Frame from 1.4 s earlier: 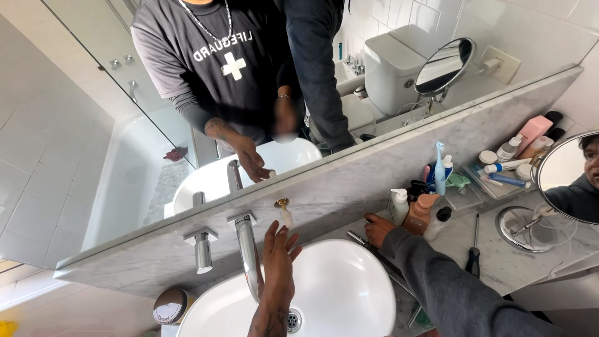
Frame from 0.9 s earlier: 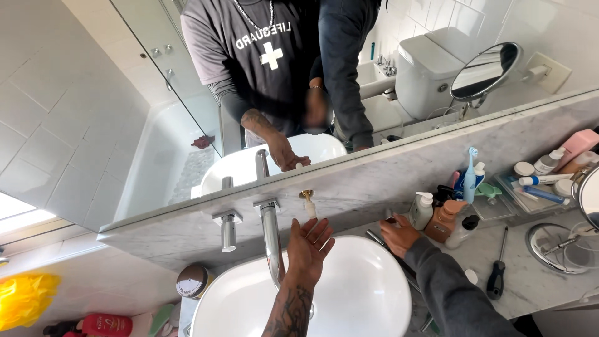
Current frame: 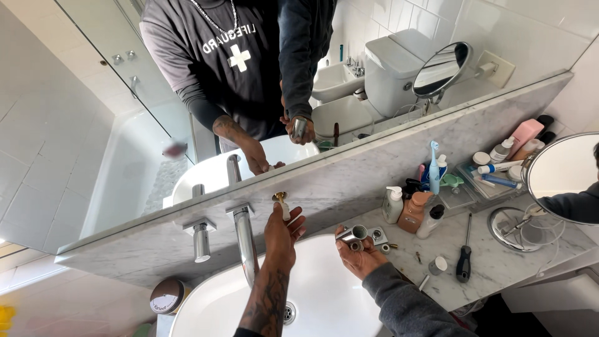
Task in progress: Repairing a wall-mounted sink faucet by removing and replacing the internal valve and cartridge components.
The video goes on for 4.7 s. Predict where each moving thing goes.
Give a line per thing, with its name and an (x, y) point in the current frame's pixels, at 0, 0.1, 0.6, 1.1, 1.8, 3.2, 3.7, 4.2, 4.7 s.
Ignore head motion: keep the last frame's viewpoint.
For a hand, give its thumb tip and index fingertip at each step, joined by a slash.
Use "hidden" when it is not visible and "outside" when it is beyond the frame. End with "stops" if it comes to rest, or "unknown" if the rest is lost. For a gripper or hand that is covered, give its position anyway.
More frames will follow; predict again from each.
small white plastic stem adapter: (285, 211) (284, 209) (311, 231) (327, 234) hidden (281, 213) (284, 224) (286, 235) (288, 246)
chrome faucet handle: (353, 234) (353, 234) (353, 234) (339, 231) (301, 224) (289, 216) (291, 215) (289, 215) (295, 230)
left hand: (275, 207)/(288, 207) (278, 207)/(291, 206) (314, 232)/(319, 223) (349, 233)/(343, 236) (302, 212)/(300, 231) (293, 200)/(297, 213) (284, 212)/(294, 222) (288, 213)/(294, 222) (295, 235)/(298, 240)
right hand: (363, 242)/(367, 245) (364, 241)/(368, 242) (367, 237)/(370, 240) (357, 249)/(366, 250) (401, 244)/(400, 241) (393, 272)/(393, 267) (297, 218)/(292, 220) (296, 216)/(291, 221) (312, 216)/(302, 223)

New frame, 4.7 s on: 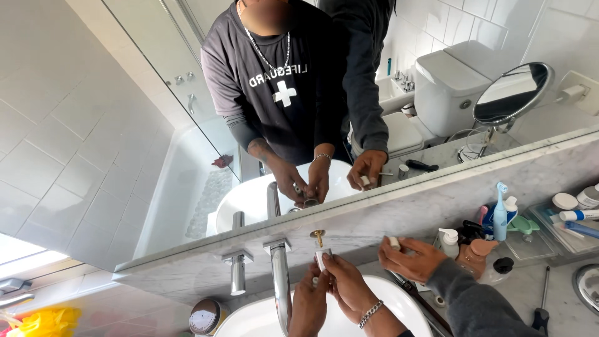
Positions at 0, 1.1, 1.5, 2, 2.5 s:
small white plastic stem adapter: (315, 280) (320, 296) (325, 311) (327, 325) (328, 325)
left hand: (323, 270)/(326, 274) (323, 299)/(324, 289) (328, 314)/(329, 304) (329, 330)/(330, 317) (330, 331)/(331, 317)
right hand: (343, 249)/(331, 255) (337, 246)/(327, 249) (327, 239)/(318, 239) (324, 229)/(317, 230) (323, 236)/(314, 232)

